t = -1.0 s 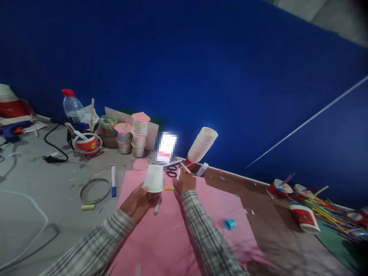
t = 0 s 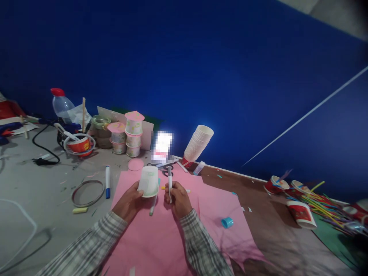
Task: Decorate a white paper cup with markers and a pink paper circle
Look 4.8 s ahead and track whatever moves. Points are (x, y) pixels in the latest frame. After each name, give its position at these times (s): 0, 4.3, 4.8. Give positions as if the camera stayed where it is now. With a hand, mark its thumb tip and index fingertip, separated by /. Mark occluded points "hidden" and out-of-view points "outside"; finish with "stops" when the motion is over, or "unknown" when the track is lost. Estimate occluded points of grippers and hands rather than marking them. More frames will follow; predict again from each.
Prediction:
white paper cup: (149, 182) (153, 190) (155, 188)
left hand: (144, 191)/(149, 180) (145, 194)/(145, 184) (143, 184)/(156, 196)
right hand: (170, 191)/(168, 186) (155, 199)/(167, 175) (157, 197)/(169, 174)

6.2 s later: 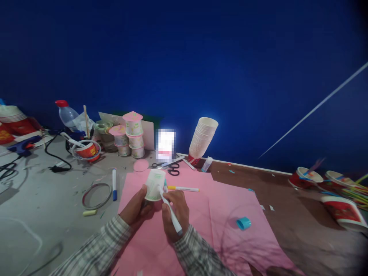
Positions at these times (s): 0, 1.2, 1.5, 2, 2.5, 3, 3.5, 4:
white marker with gray end: (171, 212) (173, 212) (172, 212) (172, 214) (170, 214) (168, 217) stops
right hand: (164, 204)/(162, 197) (166, 202)/(164, 196) (165, 203)/(162, 197) (165, 204)/(162, 199) (162, 204)/(160, 198) (160, 207)/(158, 201) (158, 211)/(156, 206) (157, 209)/(156, 203)

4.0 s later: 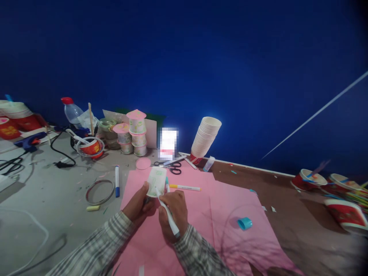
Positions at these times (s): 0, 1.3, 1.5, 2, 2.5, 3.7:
left hand: (147, 181)/(151, 199) (146, 181)/(159, 194) (147, 181)/(157, 195) stops

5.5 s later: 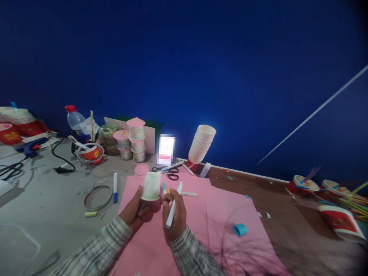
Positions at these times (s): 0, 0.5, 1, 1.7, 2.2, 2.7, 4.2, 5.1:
white marker with gray end: (174, 206) (169, 209) (170, 217) (167, 223) stops
left hand: (139, 183)/(153, 197) (138, 184)/(154, 198) (139, 185)/(156, 195) (140, 188)/(158, 194) (140, 188)/(158, 196) (141, 188)/(160, 194) stops
right hand: (166, 202)/(171, 189) (161, 207)/(163, 194) (158, 214)/(161, 200) (158, 214)/(154, 204) stops

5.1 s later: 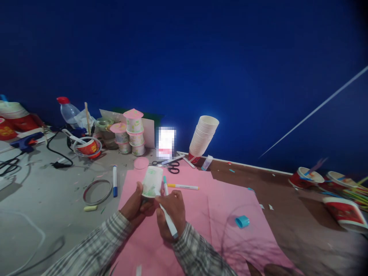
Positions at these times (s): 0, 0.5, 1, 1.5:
right hand: (157, 208)/(154, 199) (158, 208)/(154, 199) (157, 208)/(153, 201) (153, 216)/(150, 207)

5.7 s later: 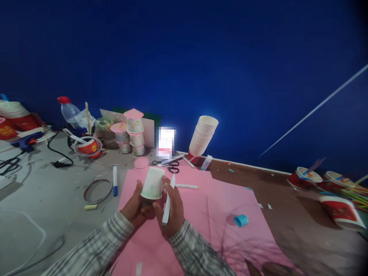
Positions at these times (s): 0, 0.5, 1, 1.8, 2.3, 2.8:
white paper cup: (153, 184) (154, 186) (161, 196) (162, 187) (154, 179) (154, 178)
white marker with gray end: (169, 200) (170, 203) (181, 191) (188, 189) (174, 209) (172, 208)
right hand: (157, 202)/(167, 184) (158, 203)/(169, 186) (172, 191)/(179, 175) (177, 190)/(186, 175) (167, 203)/(161, 199) (165, 203)/(162, 199)

